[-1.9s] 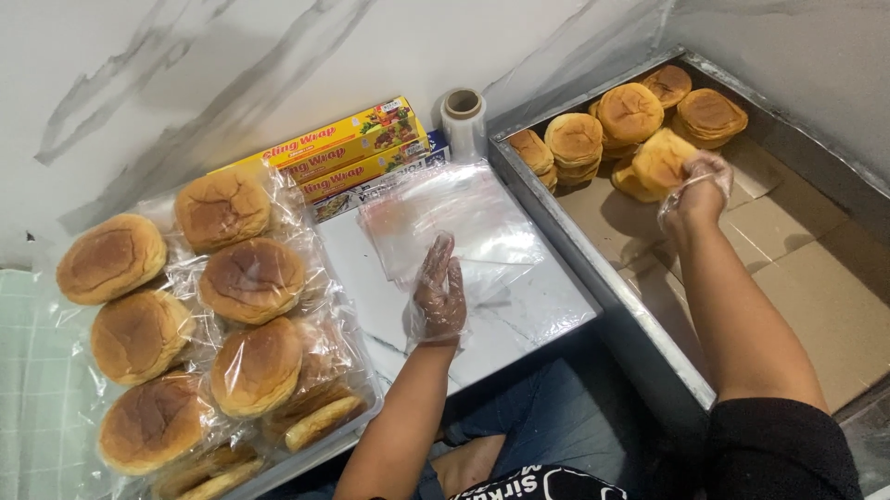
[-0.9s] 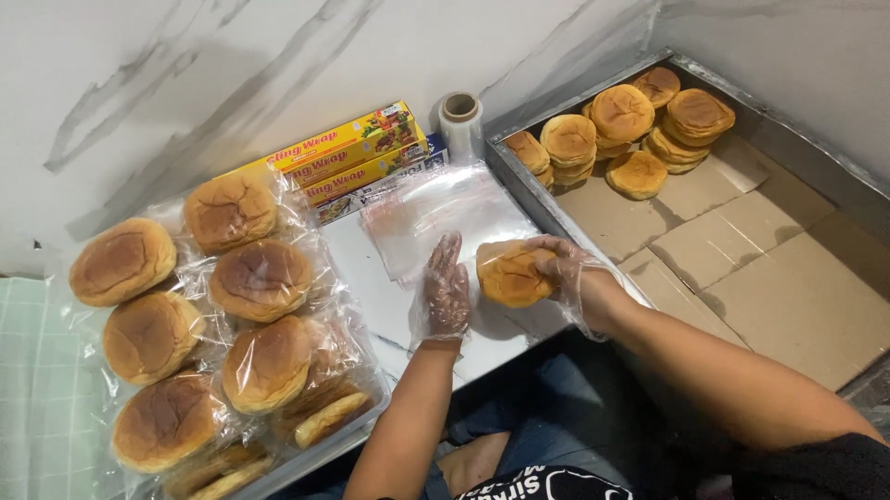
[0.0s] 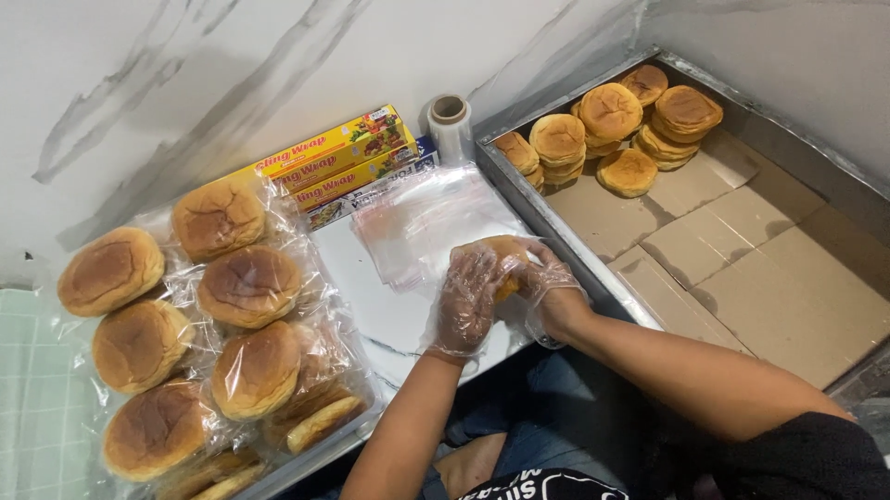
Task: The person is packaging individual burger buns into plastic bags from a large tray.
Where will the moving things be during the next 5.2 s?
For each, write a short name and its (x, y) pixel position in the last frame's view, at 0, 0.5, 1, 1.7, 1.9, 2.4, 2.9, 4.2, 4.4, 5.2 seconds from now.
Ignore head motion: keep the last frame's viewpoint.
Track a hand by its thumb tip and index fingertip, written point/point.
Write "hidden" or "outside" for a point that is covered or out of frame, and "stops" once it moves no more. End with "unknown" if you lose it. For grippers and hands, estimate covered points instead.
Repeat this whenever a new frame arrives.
golden burger bun: (498, 267) (486, 257) (494, 280) (477, 276) (473, 278) (441, 264) (459, 262) (470, 290) (471, 299) (458, 308)
clear plastic bag: (494, 285) (492, 279) (494, 285) (483, 278) (482, 278) (462, 276) (465, 276) (469, 281) (469, 286) (467, 297)
left hand: (495, 287)/(500, 259) (517, 332)/(511, 278) (440, 268)/(453, 261) (475, 265)/(460, 259) (471, 266)/(462, 260) (434, 250)/(432, 250) (435, 257)/(431, 246) (418, 268)/(421, 283) (419, 277)/(422, 268) (424, 280)/(420, 294)
right hand: (509, 264)/(518, 242) (515, 249)/(515, 224) (512, 252)/(501, 234) (509, 266)/(511, 242) (506, 269)/(506, 245) (545, 219)/(542, 204) (504, 220)/(496, 237) (514, 261)/(506, 223) (511, 283)/(494, 251) (482, 322)/(463, 294)

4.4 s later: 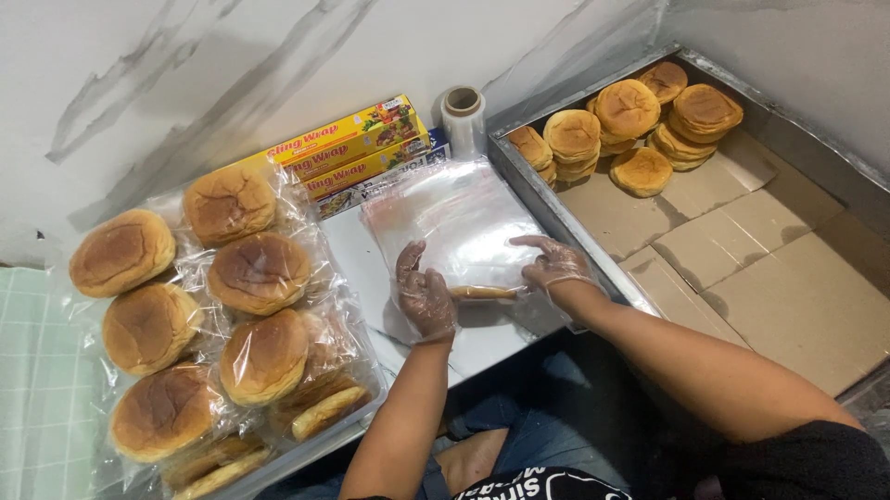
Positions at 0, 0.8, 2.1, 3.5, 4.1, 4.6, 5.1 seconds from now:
golden burger bun: (484, 293) (470, 302) (507, 298) (371, 260) (219, 203) (226, 202) (240, 203)
clear plastic bag: (483, 281) (479, 291) (501, 298) (369, 256) (221, 199) (228, 198) (238, 199)
left hand: (433, 269)/(436, 260) (437, 272)/(433, 286) (525, 300)/(511, 290) (354, 270)/(343, 273) (213, 211)/(220, 203) (208, 206)/(193, 209) (356, 214)/(301, 152)
right hand: (525, 279)/(509, 247) (494, 317)/(477, 288) (529, 250)/(517, 264) (541, 235)/(535, 234) (548, 236)/(538, 239) (548, 239)/(536, 242) (548, 240)/(532, 243)

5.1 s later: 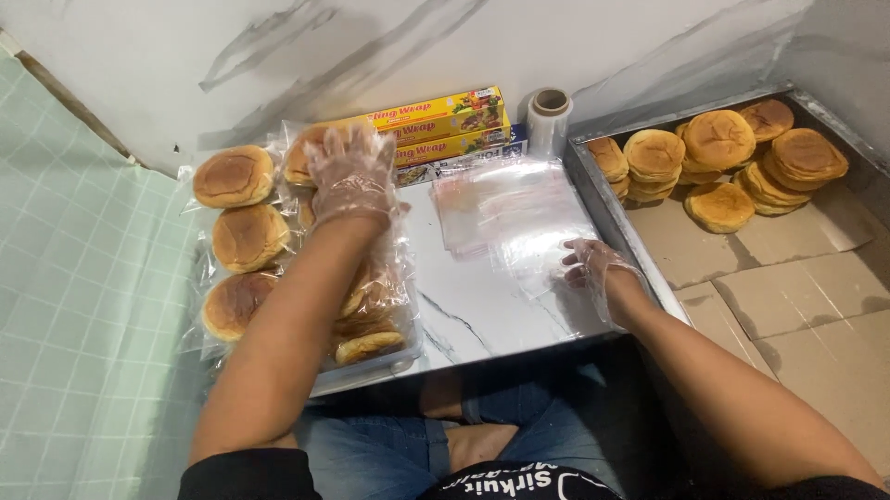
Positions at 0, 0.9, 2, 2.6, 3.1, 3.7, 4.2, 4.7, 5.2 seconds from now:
clear plastic bag: (535, 242) (535, 242) (535, 242) (527, 240) (531, 249) (524, 255) (523, 261) stops
left hand: (410, 182)/(377, 122) (450, 208)/(397, 141) (525, 276)/(518, 259) (515, 254)/(508, 258) (509, 259)/(510, 247) (504, 255)/(503, 249) (497, 259)/(507, 252) (505, 264)/(511, 267) (486, 263)/(499, 267)
right hand: (580, 244)/(566, 245) (581, 248)/(565, 249) (570, 250)/(565, 251) (562, 264)/(560, 237) (563, 259)/(559, 260) (546, 263)/(549, 268) (546, 285)/(546, 272) (549, 283)/(546, 267) (586, 241)/(584, 216)

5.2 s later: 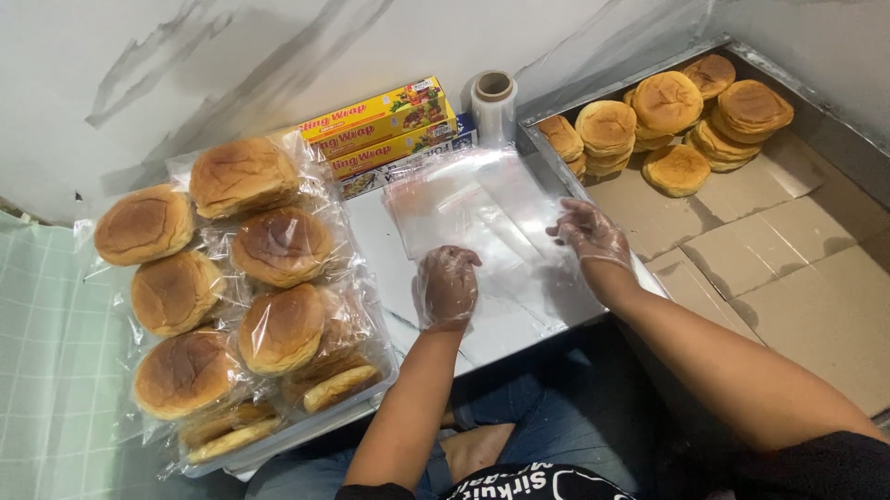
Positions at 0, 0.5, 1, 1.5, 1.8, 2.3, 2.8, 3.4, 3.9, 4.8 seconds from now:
clear plastic bag: (503, 257) (504, 272) (510, 275) (511, 281) (511, 282) (520, 304) (520, 293) (530, 294) (514, 272) (512, 269)
left hand: (464, 266)/(478, 268) (423, 269)/(467, 220) (488, 267)/(495, 242) (477, 287)/(510, 253) (490, 254)/(501, 248) (509, 266)/(501, 258) (507, 263)/(496, 260) (499, 262)/(492, 257) (485, 252)/(488, 248) (469, 238)/(485, 236)
right hand: (565, 227)/(560, 201) (524, 277)/(512, 288) (534, 265)/(525, 239) (522, 270)/(523, 257) (525, 268)/(529, 266) (524, 273)/(519, 245) (535, 273)/(523, 232) (534, 268)/(518, 239) (534, 277)/(527, 275) (543, 247)/(541, 250)

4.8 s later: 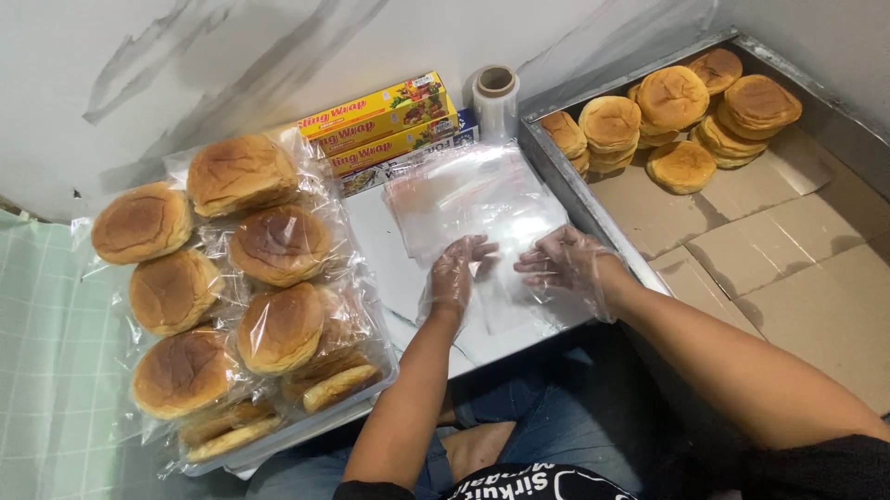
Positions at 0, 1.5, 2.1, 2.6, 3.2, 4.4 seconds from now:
left hand: (469, 236)/(485, 234) (485, 242)/(489, 244) (489, 247)/(491, 264) (502, 259)/(497, 276) (516, 275)/(511, 285) (501, 272)/(512, 253)
right hand: (543, 245)/(541, 248) (555, 231)/(529, 216) (543, 282)/(511, 241) (522, 282)/(506, 266) (521, 284)/(508, 239) (513, 293)/(499, 283)

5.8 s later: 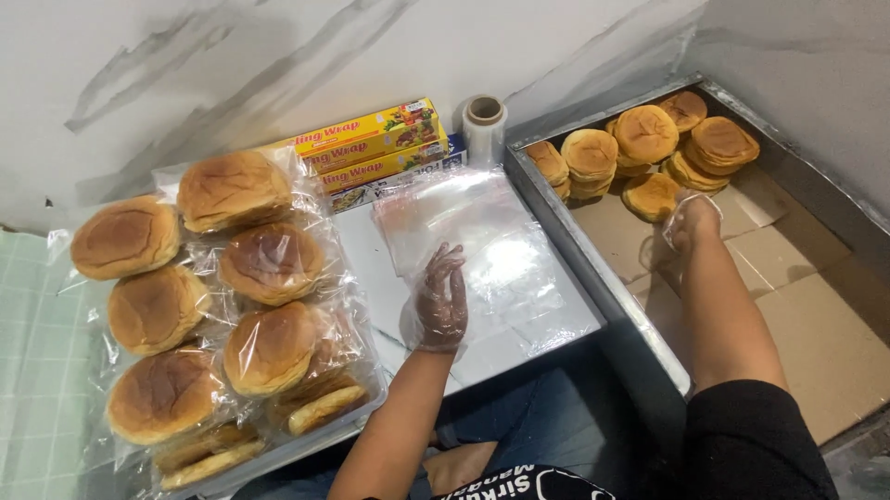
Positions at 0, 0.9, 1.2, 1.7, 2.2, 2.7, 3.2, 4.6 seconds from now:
clear plastic bag: (512, 285) (509, 290) (510, 294) (507, 291) (512, 287) (513, 271) (518, 268) (486, 283)
golden burger bun: (649, 196) (647, 200) (660, 169) (538, 316) (528, 270) (535, 262) (546, 256) (479, 268)
left hand: (457, 267)/(464, 262) (452, 270)/(461, 255) (457, 269)/(462, 248) (470, 272)/(477, 252) (493, 285)/(498, 263) (535, 314)/(545, 288) (524, 350)/(517, 307) (433, 243)/(427, 242)
right hand: (684, 194)/(688, 196) (653, 186)/(653, 201) (686, 172)/(715, 165) (563, 293)/(536, 269) (535, 275)/(540, 248) (532, 275)/(540, 268) (551, 255)/(552, 238) (555, 272)/(538, 254)

